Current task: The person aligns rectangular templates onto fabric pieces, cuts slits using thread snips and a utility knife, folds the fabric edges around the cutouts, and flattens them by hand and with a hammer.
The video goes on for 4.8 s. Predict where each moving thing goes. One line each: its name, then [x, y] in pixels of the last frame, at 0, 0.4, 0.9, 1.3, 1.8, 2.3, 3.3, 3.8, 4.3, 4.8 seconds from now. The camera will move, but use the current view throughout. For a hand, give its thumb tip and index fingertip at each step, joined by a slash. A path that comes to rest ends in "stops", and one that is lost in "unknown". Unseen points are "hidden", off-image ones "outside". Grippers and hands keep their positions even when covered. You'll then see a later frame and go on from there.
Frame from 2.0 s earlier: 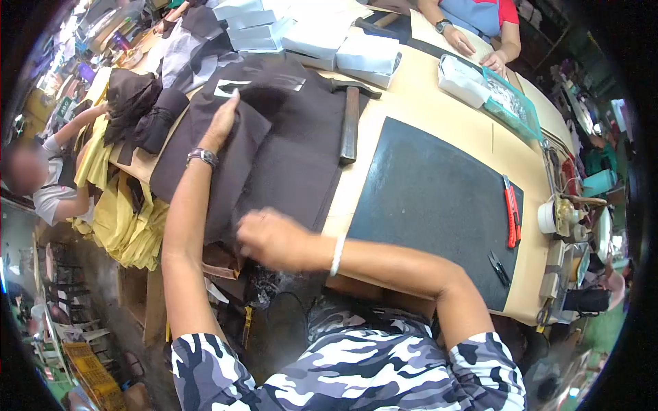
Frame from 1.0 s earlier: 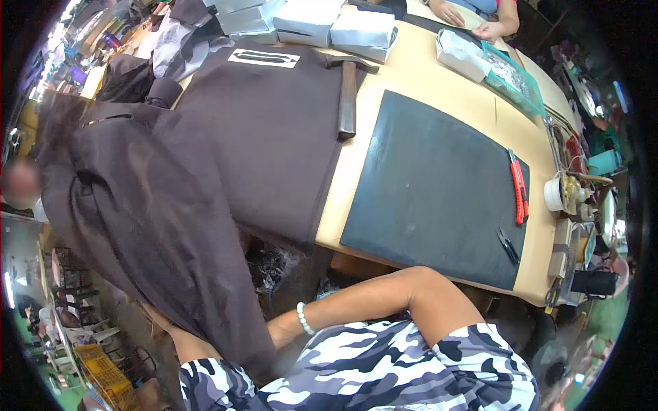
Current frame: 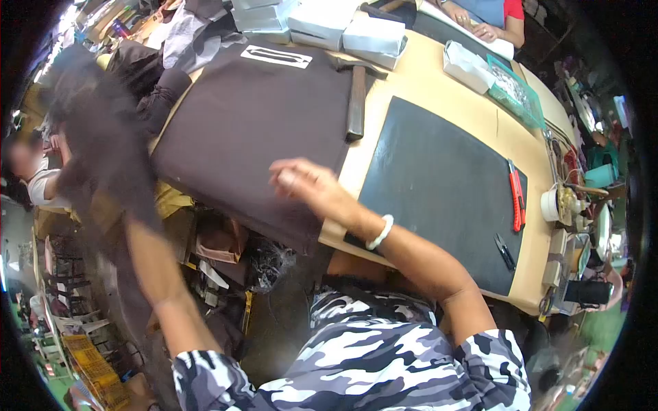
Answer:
dark brown fabric piece with white rectangular template: [103, 164] [223, 158] [254, 148] [233, 151] [245, 144] [267, 138] [247, 133] stops
hammer with wooden handle: [357, 97] [357, 97] [357, 97] [357, 97] [357, 97] [357, 97] [357, 97] [365, 88] [317, 82] [340, 93]
left hand: [176, 103]/[160, 83] [310, 128]/[288, 99] [201, 124]/[194, 118] [117, 108]/[119, 99] [160, 82]/[149, 68] [217, 72]/[206, 56] [312, 62]/[282, 51] stops
right hand: [281, 178]/[273, 171] [305, 115]/[347, 92] [340, 111]/[348, 90] [334, 97]/[337, 96] [342, 78]/[344, 78] [354, 79]/[354, 62] [373, 81]/[383, 62] [361, 84]/[381, 66] [316, 62]/[323, 40] [332, 151]/[343, 129]

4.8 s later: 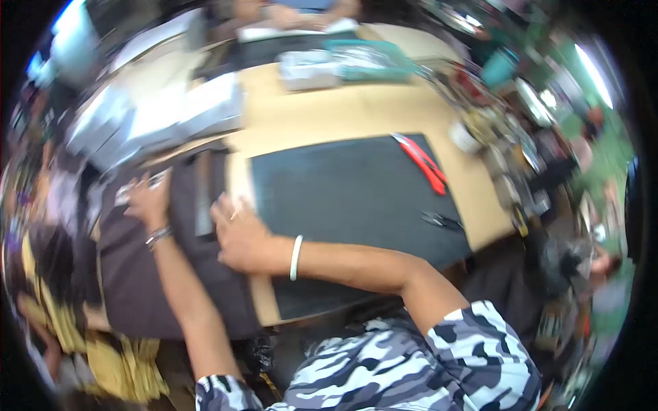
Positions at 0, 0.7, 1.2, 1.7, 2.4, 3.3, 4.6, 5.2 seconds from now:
dark brown fabric piece with white rectangular template: [499, 288] [499, 288] [505, 304] [438, 227] [403, 248] [286, 306] [308, 239] [308, 239]
black thread snips: [442, 221] [442, 221] [442, 221] [442, 221] [442, 221] [442, 221] [469, 218] [393, 258]
left hand: [170, 173]/[145, 174] [166, 162]/[158, 138] [359, 201]/[344, 162] [406, 228]/[406, 217] [389, 216]/[384, 200] [145, 321]/[142, 308] [409, 280]/[415, 250] [435, 282]/[443, 257]
right hand: [224, 254]/[222, 226] [503, 283]/[521, 278] [521, 305]/[528, 301] [468, 239]/[466, 219] [446, 210]/[438, 196] [337, 272]/[327, 268] [471, 220]/[474, 216] [422, 254]/[418, 245]

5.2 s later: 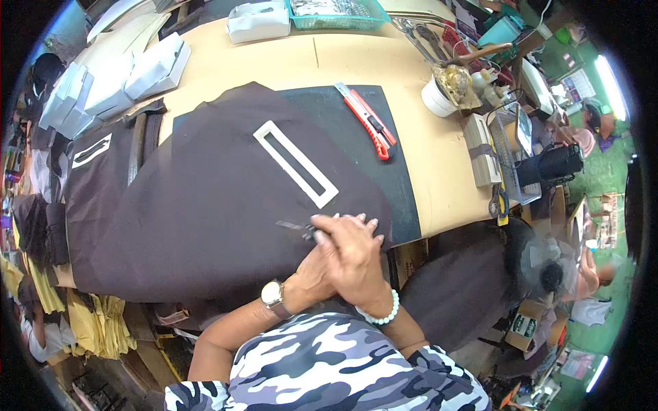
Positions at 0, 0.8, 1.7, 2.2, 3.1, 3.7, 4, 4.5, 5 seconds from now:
dark brown fabric piece with white rectangular template: [226, 200] [226, 200] [226, 200] [195, 201] [187, 206] stops
red utility knife: [366, 121] [366, 121] [366, 121] [364, 118] [298, 159] [291, 149] [284, 148] [308, 173] [338, 198]
black thread snips: [302, 230] [377, 211] [377, 211] [377, 211] [377, 211] [377, 211] [377, 211] hidden hidden

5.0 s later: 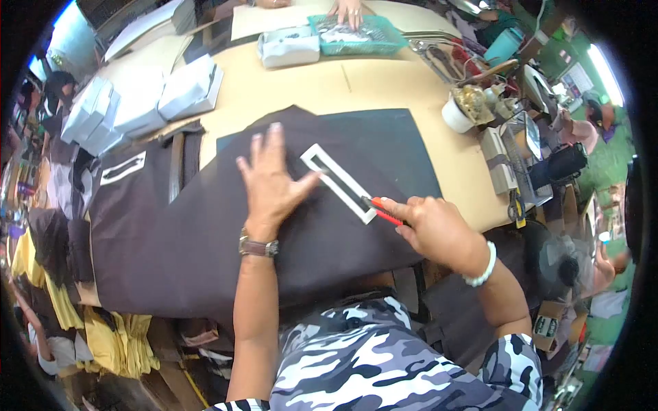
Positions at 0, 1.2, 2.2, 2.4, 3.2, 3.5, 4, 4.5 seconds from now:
dark brown fabric piece with white rectangular template: [278, 226] [306, 226] [303, 247] [303, 247] [286, 253] [291, 250] [286, 262] [343, 249]
red utility knife: [387, 212] [400, 143] stops
black thread snips: hidden [423, 195] [351, 198] [360, 203] [364, 204] [359, 199] [368, 223] [373, 224]
left hand: [314, 174]/[269, 132] [276, 153]/[281, 155] [328, 171]/[325, 174] [329, 173]/[327, 172] [338, 180]/[339, 177] [342, 183]/[342, 179] [345, 195]/[346, 190] [349, 200]/[351, 199]
right hand: [407, 224]/[390, 196] [418, 195]/[419, 187] [359, 195]/[353, 195] [364, 195]/[363, 199] [362, 194]/[366, 192] [363, 198]/[369, 197] [378, 217]/[378, 221] [382, 215]/[384, 217]

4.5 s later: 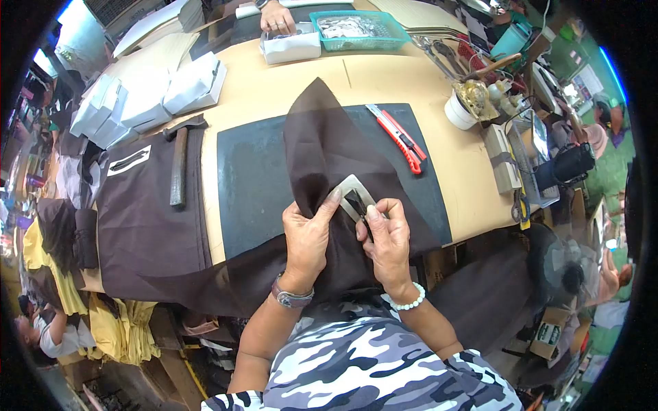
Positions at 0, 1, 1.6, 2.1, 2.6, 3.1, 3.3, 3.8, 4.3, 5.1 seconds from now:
dark brown fabric piece with white rectangular template: [329, 241] [331, 245] [331, 251] [330, 236] [265, 220] [197, 199] [205, 202] [215, 202] [127, 170] [260, 201]
black thread snips: [363, 218] [367, 213] [364, 228] [362, 228] [360, 228] hidden hidden hidden hidden [335, 221]
left hand: [337, 193]/[339, 192] [342, 186]/[344, 184] [350, 207]/[355, 198] [330, 197]/[331, 181] [331, 222]/[343, 193] [125, 110]/[122, 98] [131, 127]/[126, 113] [150, 136]/[148, 128] unknown
right hand: [370, 208]/[373, 211] [373, 208]/[376, 206] [372, 211]/[367, 202] [375, 196]/[374, 185] [370, 232]/[367, 214] [473, 109]/[472, 93] [469, 94]/[467, 78] [463, 96]/[462, 82] [387, 153]/[389, 126] [341, 225]/[332, 206]

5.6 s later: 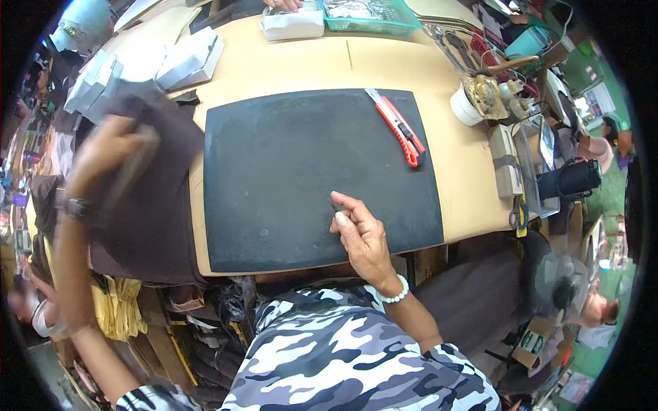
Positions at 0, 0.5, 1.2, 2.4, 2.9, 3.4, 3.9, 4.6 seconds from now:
dark brown fabric piece with white rectangular template: [139, 170] [226, 178] [215, 176] [222, 175] [222, 176] [220, 172] [224, 172] [217, 174]
left hand: [131, 133]/[123, 126] [320, 164]/[324, 157] [307, 180]/[312, 176] [320, 191]/[325, 186] [315, 182]/[315, 176] [325, 197]/[326, 186] [319, 191]/[325, 183] [324, 191]/[328, 181]
right hand: [339, 216]/[333, 196] [351, 198]/[343, 187] [344, 199]/[344, 198] [351, 199]/[355, 198] [352, 213]/[352, 213] [355, 207]/[358, 206] [351, 202]/[353, 204] [355, 200]/[353, 201]

